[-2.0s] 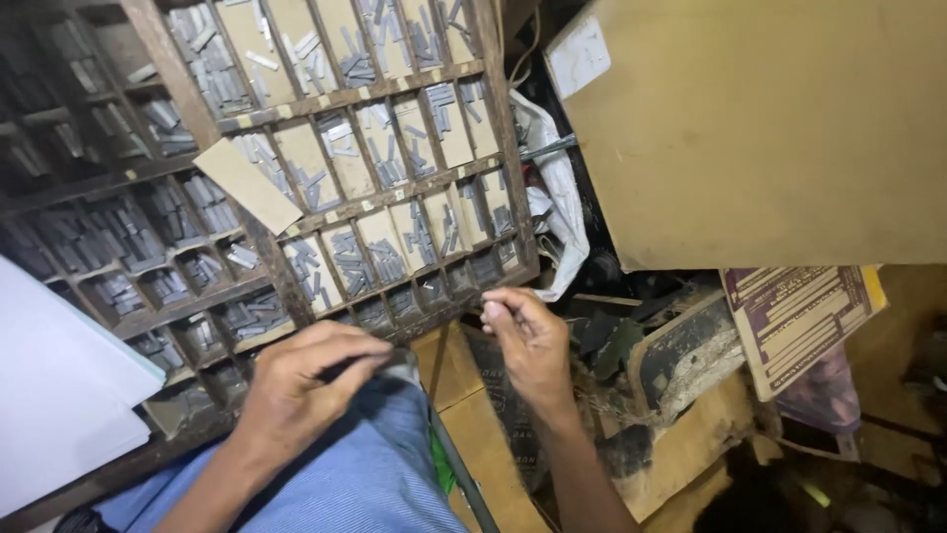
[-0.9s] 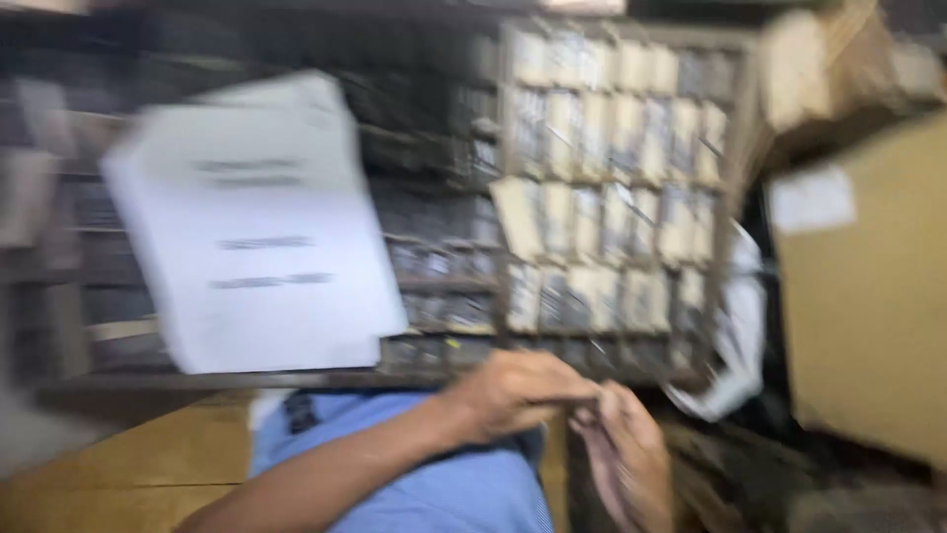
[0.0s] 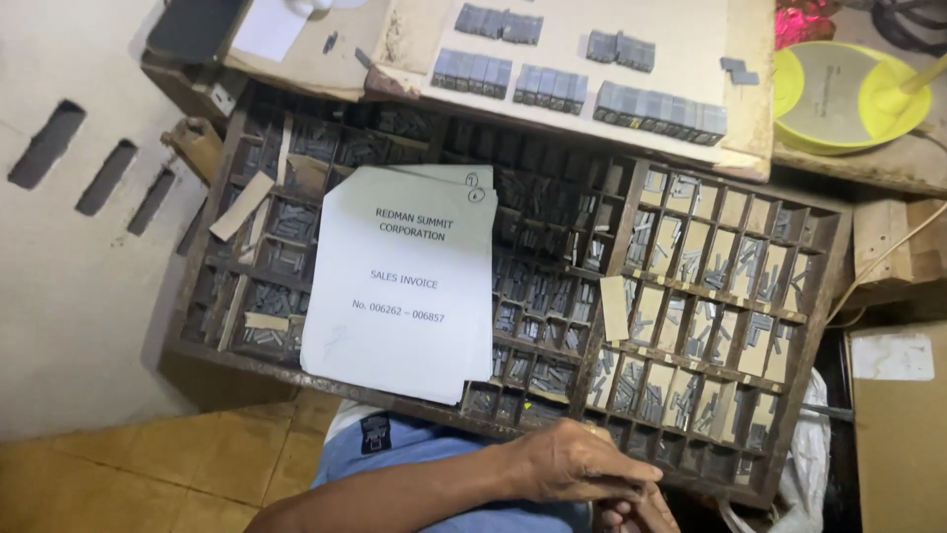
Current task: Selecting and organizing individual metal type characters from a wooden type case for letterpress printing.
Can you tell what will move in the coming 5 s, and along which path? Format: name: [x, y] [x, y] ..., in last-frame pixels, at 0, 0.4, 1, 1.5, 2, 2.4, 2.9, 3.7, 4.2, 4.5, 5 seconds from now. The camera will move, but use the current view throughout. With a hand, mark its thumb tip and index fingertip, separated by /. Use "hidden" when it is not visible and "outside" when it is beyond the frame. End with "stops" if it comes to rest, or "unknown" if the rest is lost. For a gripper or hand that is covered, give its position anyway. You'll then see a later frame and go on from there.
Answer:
left hand: [630, 496]/[657, 474] [626, 495]/[649, 478] [624, 488]/[645, 470] [628, 485]/[647, 462] [626, 479]/[640, 456] [621, 482]/[639, 460] [627, 488]/[647, 466] [631, 479]/[650, 456] [629, 479]/[643, 456] [629, 480]/[642, 462] [629, 492]/[648, 478]
right hand: [635, 488]/[628, 478] [637, 498]/[631, 474] [648, 500]/[645, 488] [637, 498]/[634, 480] [634, 490]/[633, 472] [635, 485]/[631, 474] [648, 490]/[649, 481] [630, 488]/[637, 479] [627, 489]/[635, 480] stops

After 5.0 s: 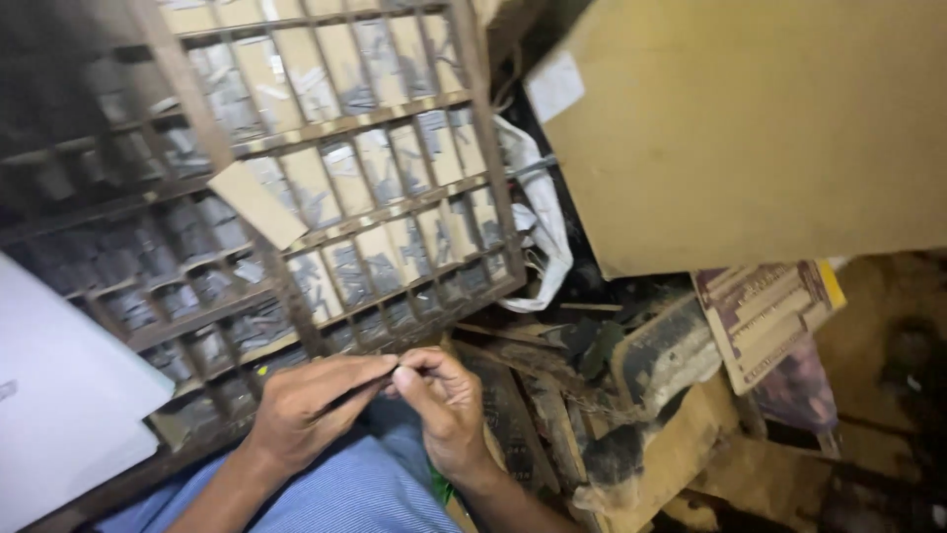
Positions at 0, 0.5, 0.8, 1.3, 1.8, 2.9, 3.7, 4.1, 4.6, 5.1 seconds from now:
small bunch of metal type pieces: [395, 369] [371, 342] [376, 332] [377, 330] [380, 326] [380, 329] [433, 339] [426, 346] [422, 347] [414, 365]
left hand: [384, 389]/[391, 364] [360, 362]/[368, 339] [375, 352]/[375, 325] [369, 343]/[377, 326] [372, 341]/[379, 324] [372, 346]/[380, 322] [422, 367]/[436, 320] [420, 377]/[432, 326] [416, 378]/[427, 328] [411, 388]/[426, 343]
right hand: [401, 373]/[400, 367] [492, 305]/[488, 302] [488, 287]/[485, 281] [492, 290]/[491, 284] [470, 267]/[457, 270] [473, 289]/[467, 283] [440, 340]/[435, 335] [432, 348]/[432, 341] [430, 350]/[428, 342] [420, 362]/[423, 348]

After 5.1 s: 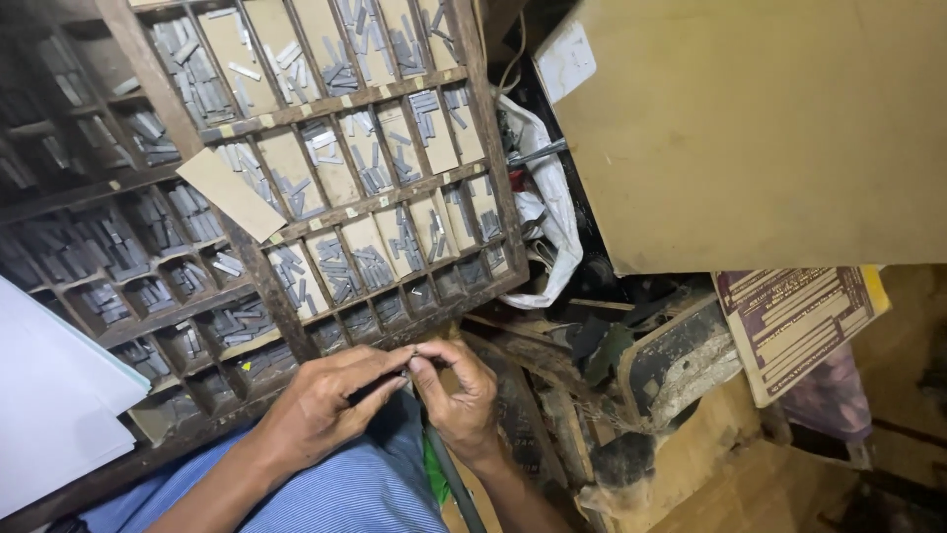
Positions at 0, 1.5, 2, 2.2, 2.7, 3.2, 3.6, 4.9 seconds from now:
dark wooden type case with cardboard-lined compartments: [215, 222] [215, 222] [215, 222] [215, 222] [215, 222] [215, 222] [215, 222] [175, 210]
small bunch of metal type pieces: [407, 367] [249, 378] [235, 405] [223, 391] [223, 397] [228, 385] [254, 369] hidden
left hand: [402, 392]/[419, 345] [254, 385]/[254, 373] [230, 408]/[238, 404] [220, 397]/[219, 385] [221, 398]/[228, 385] [231, 394]/[228, 378] [252, 384]/[246, 362] outside
right hand: [415, 363]/[418, 348] [478, 285]/[485, 264] [476, 288]/[482, 266] [476, 289]/[481, 272] [481, 286]/[484, 272] [483, 289]/[486, 272] [468, 298]/[461, 279] [451, 293]/[448, 306]

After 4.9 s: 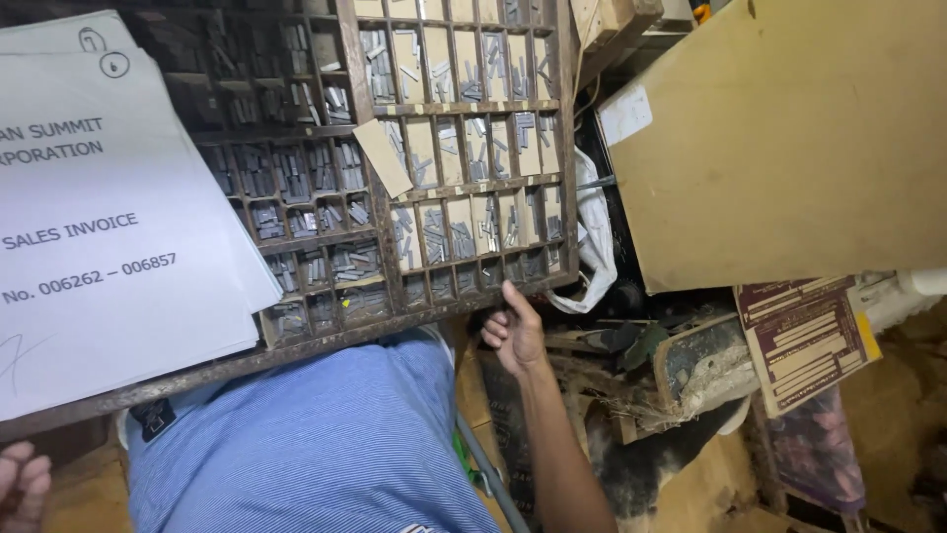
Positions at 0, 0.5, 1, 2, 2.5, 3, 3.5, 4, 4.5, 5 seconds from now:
dark wooden type case with cardboard-lined compartments: [274, 185] [285, 202] [260, 169] [216, 89] stops
brown wooden type case with pale dividers: hidden hidden hidden [239, 197] [247, 213] [270, 258] [243, 273] stops
small bunch of metal type pieces: hidden hidden hidden hidden hidden hidden hidden [438, 370] [435, 368] [408, 374]
right hand: [504, 284]/[498, 297] [526, 306]/[530, 342] [558, 231]/[560, 268] [493, 162]/[467, 191] [490, 179]/[488, 191] [482, 262]/[492, 283] [478, 333]/[472, 317] [457, 357]/[454, 350] [440, 370]/[442, 363] [465, 356]/[453, 349]

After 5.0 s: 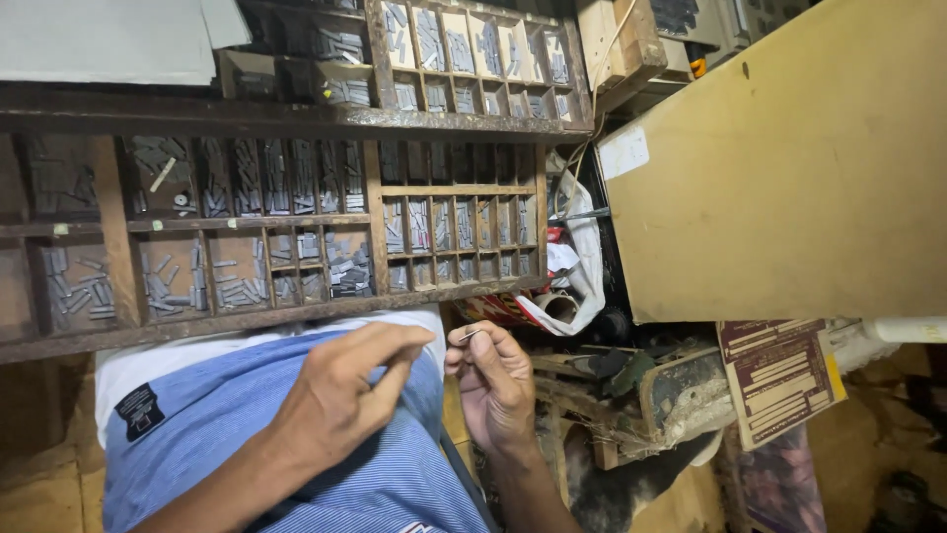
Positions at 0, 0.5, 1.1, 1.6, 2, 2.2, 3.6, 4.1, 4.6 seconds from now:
small bunch of metal type pieces: [428, 343] [442, 350] [434, 352] [426, 351] [386, 334] [382, 332] hidden hidden [254, 224]
thin metal type piece: [468, 335] [462, 346] [446, 349] [446, 354] [444, 363] [444, 354] [426, 259] [428, 204] [353, 191]
left hand: [407, 361]/[430, 336] [419, 367]/[441, 341] [426, 362]/[435, 353] [417, 366]/[426, 337] [393, 343]/[410, 328] [380, 329]/[396, 327] unknown
right hand: [478, 340]/[465, 333] [467, 353]/[454, 345] [454, 356]/[441, 347] [453, 362]/[440, 360] [456, 367]/[443, 360] [452, 358]/[441, 360] [420, 257]/[416, 261] [432, 206]/[425, 209] [361, 199]/[354, 201]

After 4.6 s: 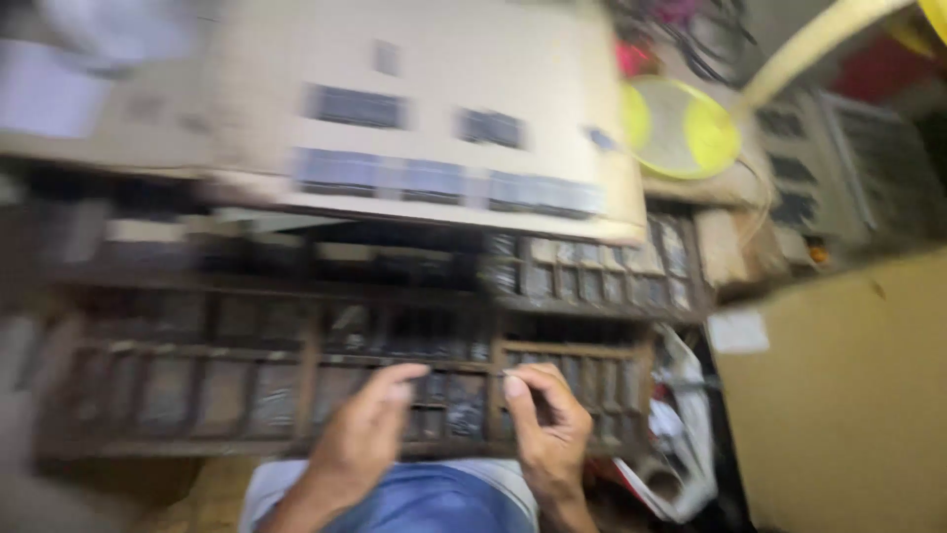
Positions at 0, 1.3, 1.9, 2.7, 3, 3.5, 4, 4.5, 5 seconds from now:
small bunch of metal type pieces: [417, 381] [271, 383] [342, 389] [272, 401] [234, 395] [214, 393] [217, 373] [327, 374] [350, 380]
thin metal type piece: [506, 375] [371, 372] [380, 409] hidden hidden hidden hidden hidden hidden
small gray metal spacer: hidden hidden hidden hidden hidden hidden [261, 314] [337, 367] [352, 374]
left hand: [407, 402]/[422, 373] [278, 392]/[261, 375] [343, 397]/[336, 379] [273, 413]/[261, 387] [238, 409]/[222, 386] [219, 407]/[203, 385] [224, 387]/[206, 367] [323, 385]/[313, 370] [352, 394]/[356, 384]
right hand: [512, 383]/[505, 382] [373, 378]/[370, 373] [391, 413]/[383, 410] [237, 255]/[231, 249] [216, 242]/[204, 240] [210, 253]/[214, 264] [271, 306]/[274, 295] [344, 377]/[347, 354] [349, 402]/[338, 366]

